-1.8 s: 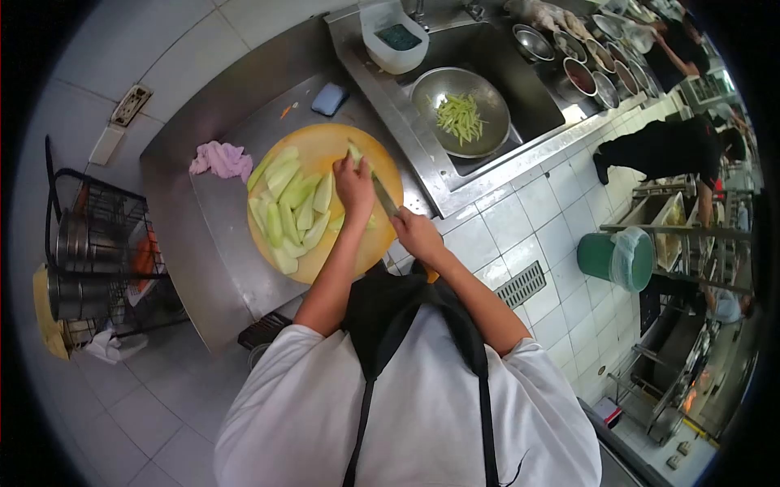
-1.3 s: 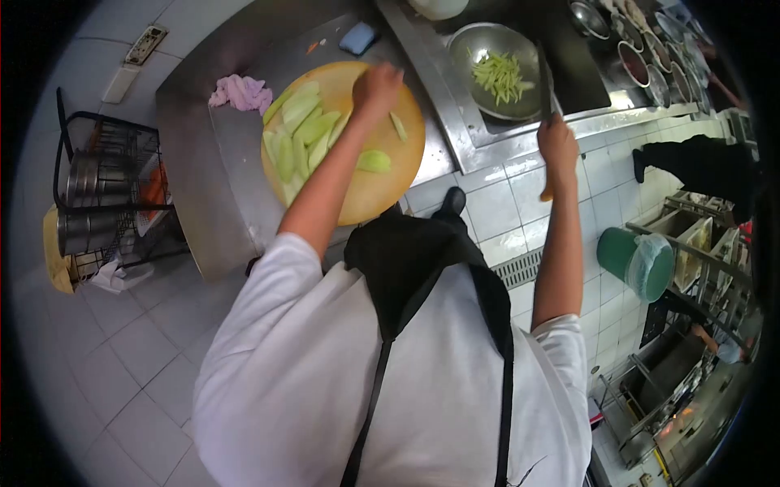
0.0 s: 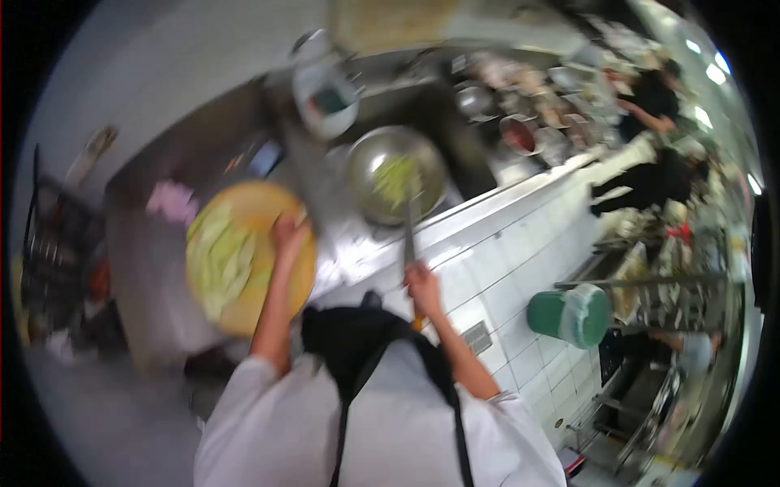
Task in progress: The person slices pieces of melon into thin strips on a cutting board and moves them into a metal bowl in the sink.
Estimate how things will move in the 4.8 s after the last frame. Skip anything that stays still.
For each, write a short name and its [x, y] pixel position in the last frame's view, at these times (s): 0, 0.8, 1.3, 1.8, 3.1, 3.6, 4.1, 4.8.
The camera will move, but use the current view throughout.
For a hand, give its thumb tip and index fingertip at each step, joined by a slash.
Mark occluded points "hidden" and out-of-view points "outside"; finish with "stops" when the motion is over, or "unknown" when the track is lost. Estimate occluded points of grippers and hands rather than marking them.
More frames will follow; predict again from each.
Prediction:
kitchen knife with orange handle: [411, 247] [326, 276] [334, 290] [332, 294] [309, 283] [311, 276] [309, 268] [305, 261]
pale green melon piece: [262, 281] [270, 275] [281, 273] [279, 253] stops
left hand: [307, 222]/[301, 220] [272, 270]/[263, 275] [279, 279]/[285, 258] [284, 263]/[277, 246] [286, 255]/[282, 242] stops
right hand: [409, 266]/[406, 275] [344, 290]/[350, 285] [348, 305]/[346, 299] [342, 309]/[344, 306] [322, 306]/[326, 306] [329, 303]/[331, 298] [324, 288]/[328, 287] [321, 281]/[323, 278]

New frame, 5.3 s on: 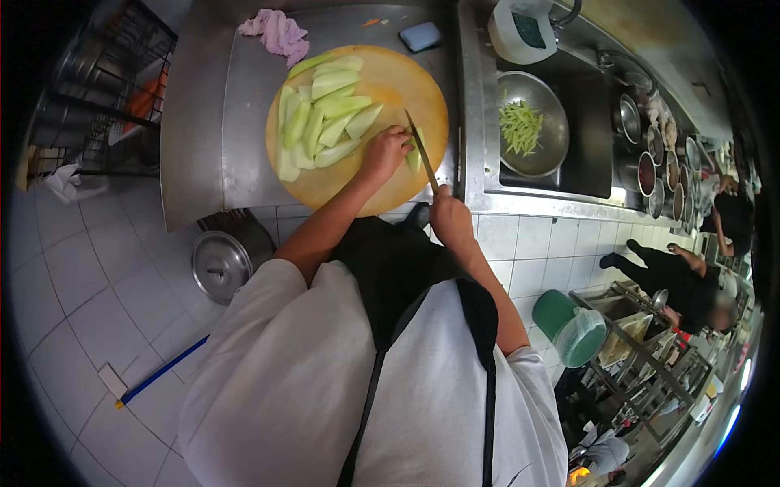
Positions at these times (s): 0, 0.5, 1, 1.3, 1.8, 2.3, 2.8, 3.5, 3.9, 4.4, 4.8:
kitchen knife with orange handle: [429, 170] [426, 164] [425, 170] [424, 161] [424, 168] [425, 159] [421, 170] [426, 160] [418, 169] [415, 163] [441, 155]
left hand: [411, 148]/[410, 137] [410, 146]/[409, 135] [408, 147]/[407, 137] [407, 147]/[405, 138] [404, 148]/[403, 141] [403, 150]/[402, 143] [403, 152]/[402, 149] [403, 157]/[400, 150] [400, 158]/[399, 153] [405, 163]/[400, 148] [408, 151]/[402, 135]
right hand: [440, 200]/[443, 200] [436, 193]/[440, 190] [438, 199]/[441, 197] [436, 188]/[440, 184] [436, 198]/[439, 197] [431, 186]/[438, 185] [434, 198]/[436, 196] [434, 187]/[441, 186] [429, 196]/[433, 194] [428, 193]/[433, 191] [444, 183]/[452, 188]

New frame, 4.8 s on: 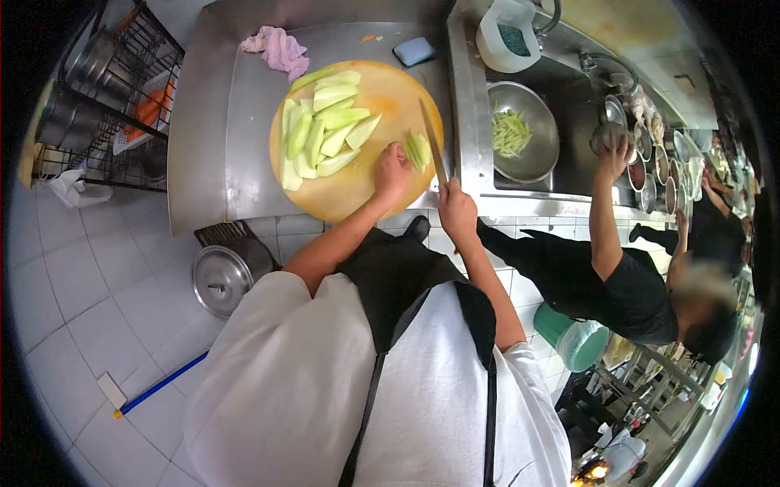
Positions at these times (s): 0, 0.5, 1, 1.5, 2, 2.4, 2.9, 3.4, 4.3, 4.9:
kitchen knife with orange handle: [438, 161] [440, 185] [417, 186] [510, 180] [518, 213] [460, 185] [431, 190] [418, 185] [428, 197] [420, 203]
pale green melon piece: [417, 151] [422, 144] [407, 138] [499, 105] [528, 135] hidden hidden hidden hidden hidden
pale green melon piece: [363, 130] [363, 130] [363, 130] [363, 130] [364, 130] [365, 129] [405, 139] [407, 152] [409, 151] [406, 159]
left hand: [406, 160]/[399, 145] [430, 155]/[411, 131] [407, 146]/[397, 127] [502, 115]/[491, 96] [384, 118]/[384, 113] [359, 141]/[357, 129] [406, 149]/[396, 148] [409, 150]/[406, 149] [409, 164]/[403, 142] [398, 145]/[404, 136]
right hand: [441, 187]/[449, 192] [440, 196]/[440, 205] [421, 200]/[422, 205] [508, 198]/[507, 204] [511, 231]/[506, 234] [453, 201]/[453, 207] [434, 214]/[439, 216] [420, 213]/[424, 214] [427, 223]/[431, 225] [424, 231]/[429, 231]

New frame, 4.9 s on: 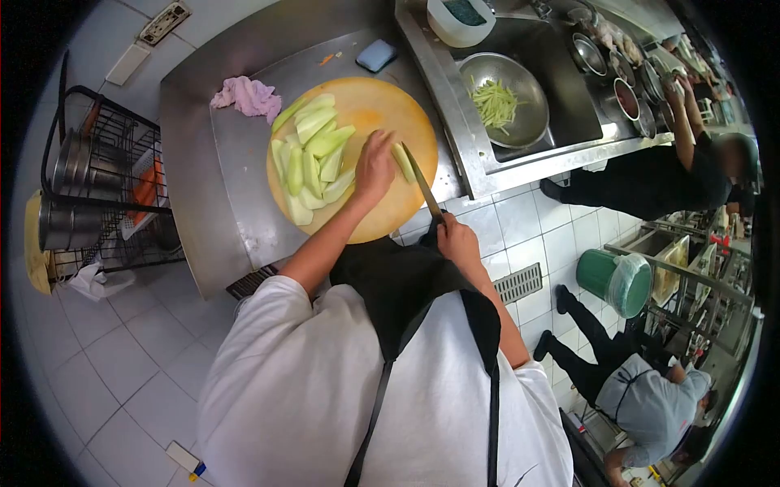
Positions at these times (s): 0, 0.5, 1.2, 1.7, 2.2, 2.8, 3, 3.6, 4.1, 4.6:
kitchen knife with orange handle: [430, 200] [428, 200] [423, 199] [412, 179] [416, 170] [415, 184] [414, 184] [410, 177] [405, 171] [404, 169]
left hand: [390, 151]/[393, 141] [402, 159]/[397, 157] [400, 156]/[394, 139] [400, 157]/[393, 142] [395, 156]/[391, 146] [395, 154]/[391, 146] [395, 155]/[391, 146] [395, 157]/[391, 147] [397, 165]/[391, 153] [399, 168]/[393, 158]
right hand: [442, 226]/[446, 224] [440, 228]/[445, 227] [433, 232]/[439, 229] [423, 210]/[427, 207] [422, 199]/[429, 196] [426, 217]/[430, 215] [425, 216]/[430, 213] [419, 207]/[422, 204] [414, 202]/[418, 199] [414, 200]/[417, 198]

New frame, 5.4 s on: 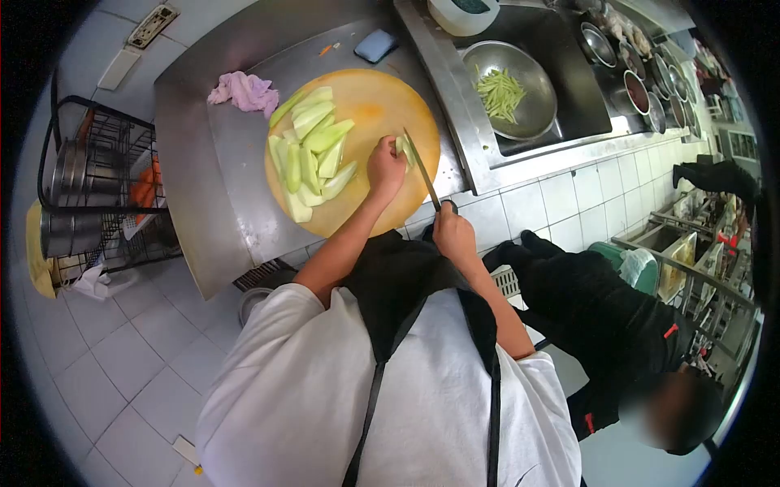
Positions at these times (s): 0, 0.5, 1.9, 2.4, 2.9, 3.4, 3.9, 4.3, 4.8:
kitchen knife with orange handle: [430, 189] [436, 188] [424, 199] [428, 197] [425, 190] [422, 191] [420, 176] [419, 184] [428, 186]
right hand: [437, 215]/[445, 217] [442, 216]/[447, 216] [430, 227]/[436, 229] [433, 228]/[441, 230] [430, 218]/[436, 221] [427, 221]/[433, 223] [424, 203]/[431, 205] [424, 209]/[431, 211] [438, 215]/[444, 217]

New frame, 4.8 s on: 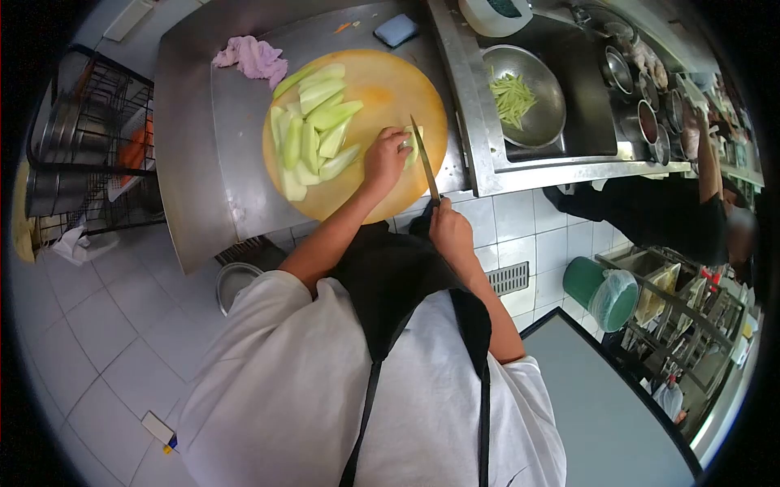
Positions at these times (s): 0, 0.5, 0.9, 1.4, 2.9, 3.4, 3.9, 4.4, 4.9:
kitchen knife with orange handle: [431, 180] [426, 164] [428, 173] [421, 161] [420, 164] [419, 169] [421, 158] [418, 175] [413, 167]
left hand: [409, 149]/[406, 134] [410, 150]/[409, 137] [409, 150]/[405, 138] [407, 149]/[404, 135] [403, 150]/[400, 139] [403, 151]/[401, 140] [399, 155]/[398, 144] stops
right hand: [437, 212]/[443, 214] [435, 192]/[439, 191] [437, 203]/[443, 204] [427, 190]/[433, 189] [427, 194]/[434, 194] [427, 200]/[432, 198] [426, 184]/[433, 184] [427, 206]/[433, 205] [421, 197]/[427, 195]

